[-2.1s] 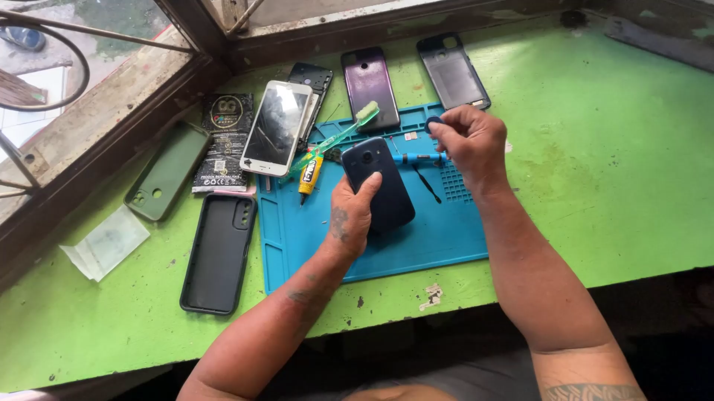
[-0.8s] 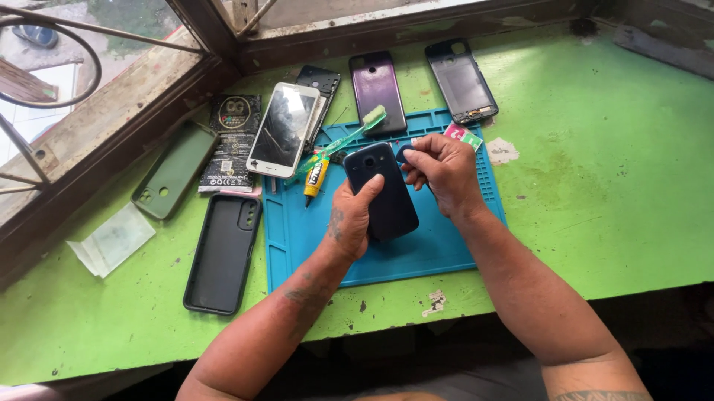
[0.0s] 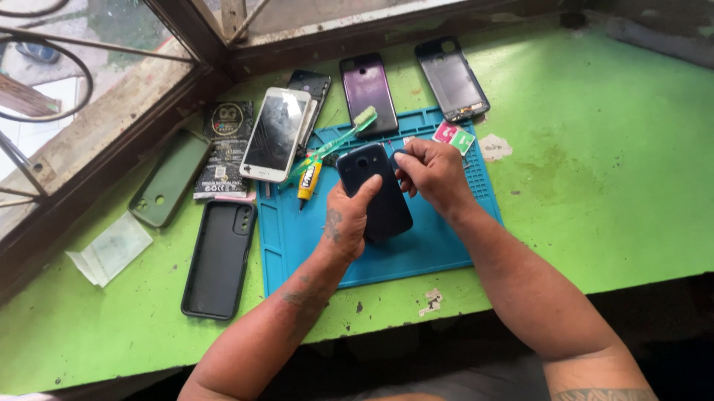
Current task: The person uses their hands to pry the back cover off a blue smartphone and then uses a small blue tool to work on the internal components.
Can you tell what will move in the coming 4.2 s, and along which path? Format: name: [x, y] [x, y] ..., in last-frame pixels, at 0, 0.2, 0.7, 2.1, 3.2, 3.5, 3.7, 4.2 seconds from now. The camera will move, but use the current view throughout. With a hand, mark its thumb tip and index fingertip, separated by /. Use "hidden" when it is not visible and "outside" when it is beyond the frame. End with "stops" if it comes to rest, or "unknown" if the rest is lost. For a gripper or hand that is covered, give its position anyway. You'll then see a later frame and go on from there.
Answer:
left hand: [380, 176]/[374, 176] [380, 176]/[374, 178] [376, 173]/[370, 175] [369, 168]/[364, 169] [375, 172]/[370, 170] [370, 168]/[366, 165] [370, 165]/[368, 165] [366, 161]/[369, 171]

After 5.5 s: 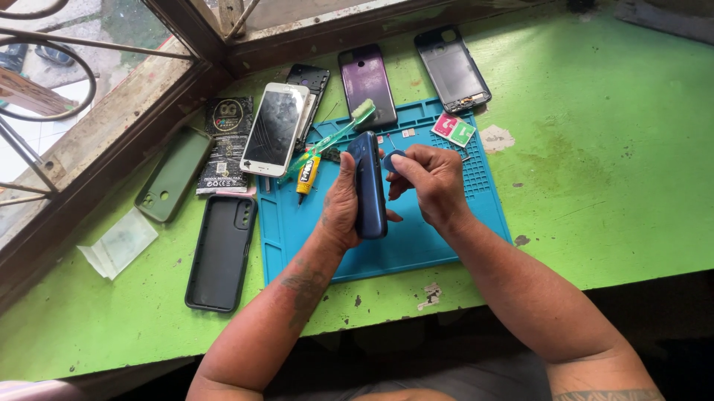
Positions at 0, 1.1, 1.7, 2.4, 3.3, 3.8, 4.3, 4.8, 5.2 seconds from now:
dark smartphone body: [369, 185] [375, 186] [373, 186] [373, 187] [372, 181] [372, 181] [357, 175] [359, 176] [350, 172]
dark blue phone back cover: [367, 185] [375, 186] [373, 186] [373, 187] [372, 181] [372, 181] [357, 175] [359, 176] [350, 172]
left hand: [343, 149]/[382, 150] [367, 161]/[367, 163] [370, 162]/[369, 164] [370, 164]/[369, 165] [382, 167]/[365, 158] [386, 167]/[367, 158] [370, 161]/[348, 156] [374, 162]/[355, 156] [364, 157]/[342, 152]

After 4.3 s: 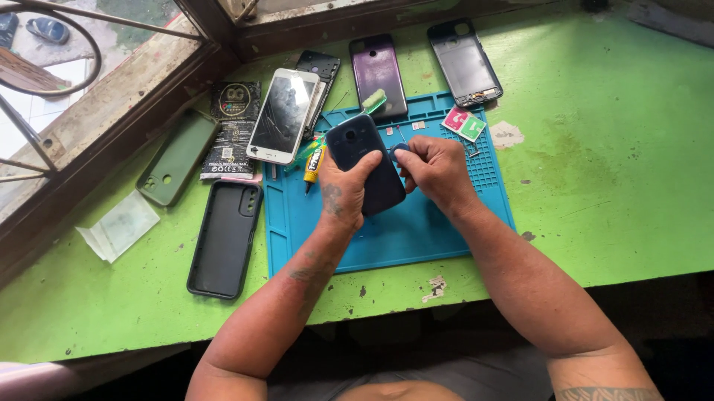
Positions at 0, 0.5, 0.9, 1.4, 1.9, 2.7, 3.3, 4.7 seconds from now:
dark smartphone body: [366, 165] [369, 166] [360, 161] [346, 155] [345, 154] [332, 150] [329, 148] [411, 187]
dark blue phone back cover: [366, 165] [369, 166] [360, 161] [346, 155] [345, 154] [332, 150] [329, 148] [411, 187]
small round blue pry pick: [399, 151] [401, 151] [397, 156] [392, 162] [392, 164] [386, 163] [383, 167] hidden
left hand: [381, 151]/[358, 145] [385, 152]/[365, 146] [375, 146]/[353, 141] [358, 137]/[338, 133] [356, 137]/[336, 134] [340, 128]/[321, 132] [328, 129]/[314, 129] [372, 161]/[401, 159]
right hand: [397, 150]/[400, 171] [399, 152]/[400, 168] [396, 157]/[398, 175] [390, 161]/[393, 182] [390, 163]/[393, 181] [388, 162]/[384, 184] [386, 166]/[380, 185] [431, 147]/[439, 152]

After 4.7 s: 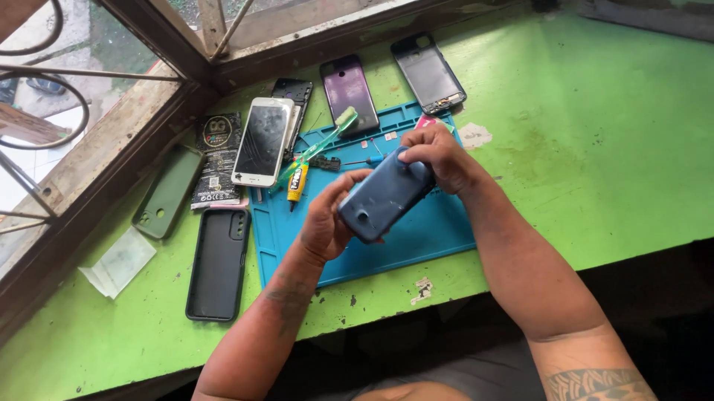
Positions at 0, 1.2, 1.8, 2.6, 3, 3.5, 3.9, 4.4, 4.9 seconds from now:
dark smartphone body: [387, 196] [383, 205] [369, 205] [374, 197] stops
dark blue phone back cover: [387, 196] [382, 206] [371, 205] [376, 194] stops
left hand: [346, 176]/[375, 170] [380, 203]/[378, 161] [368, 200]/[366, 158] [384, 222]/[366, 170] [382, 223]/[367, 170] stops
right hand: [403, 156]/[410, 160] [397, 147]/[397, 158] [393, 149]/[394, 159] [394, 159]/[393, 169] stops

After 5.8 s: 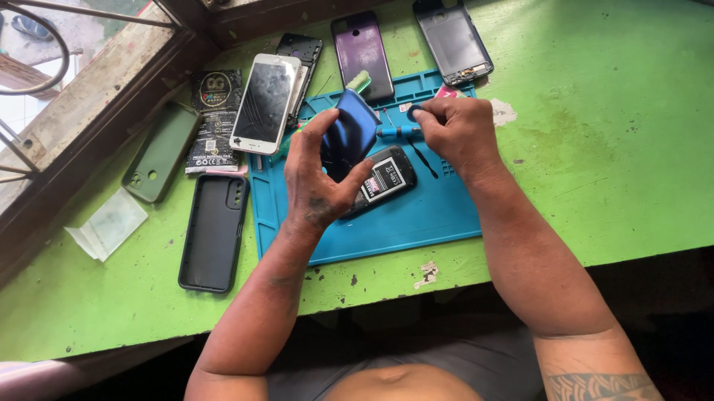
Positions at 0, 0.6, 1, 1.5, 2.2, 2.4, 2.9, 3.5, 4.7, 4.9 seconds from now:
dark blue phone back cover: [348, 136] [340, 134] [341, 133] [366, 142] [463, 136] [477, 137] [485, 142] [489, 135] stops
left hand: [371, 163]/[334, 109] [378, 163]/[343, 113] [380, 167]/[352, 116] [403, 181]/[385, 133] [405, 186]/[389, 148] [392, 180]/[378, 144] [381, 207]/[377, 148] [377, 206]/[381, 148] [377, 211]/[383, 150] [379, 210]/[378, 152]
right hand: [425, 111]/[419, 109] [426, 109]/[424, 105] [430, 86]/[431, 70] [407, 136]/[394, 95] [470, 100]/[466, 88] [482, 99]/[479, 90] [501, 99]/[491, 87] [504, 93]/[497, 86] [424, 136]/[419, 122] [424, 133]/[419, 120]

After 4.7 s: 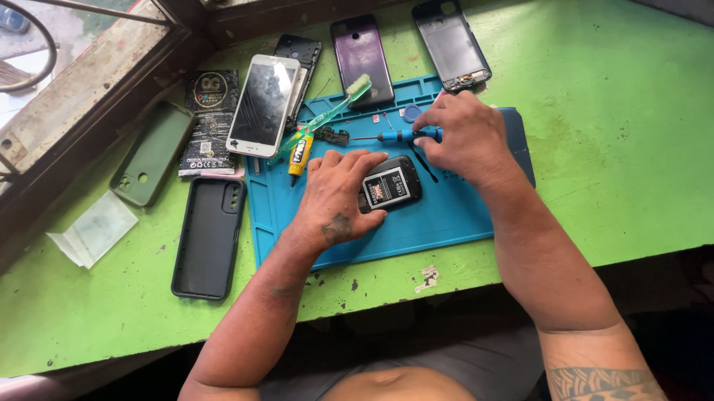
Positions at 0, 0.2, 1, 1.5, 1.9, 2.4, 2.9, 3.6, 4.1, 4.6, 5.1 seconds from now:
blue precision screwdriver: [404, 136] [402, 135] [414, 135] [412, 124] [448, 106] [415, 126] [410, 128] [408, 128] [406, 127] stops
left hand: [377, 215]/[385, 155] [380, 214]/[379, 156] [363, 158]/[370, 156] [382, 168]/[369, 177] [396, 191]/[383, 152] [405, 211]/[388, 158] [400, 205]/[389, 154] [400, 204]/[392, 154] stops
right hand: [424, 140]/[418, 127] [423, 137]/[418, 125] [422, 139]/[418, 126] [424, 111]/[417, 100] [452, 101]/[480, 58] [421, 118]/[452, 75] [422, 119]/[444, 82] [417, 121]/[437, 88] [415, 122]/[432, 89] stops

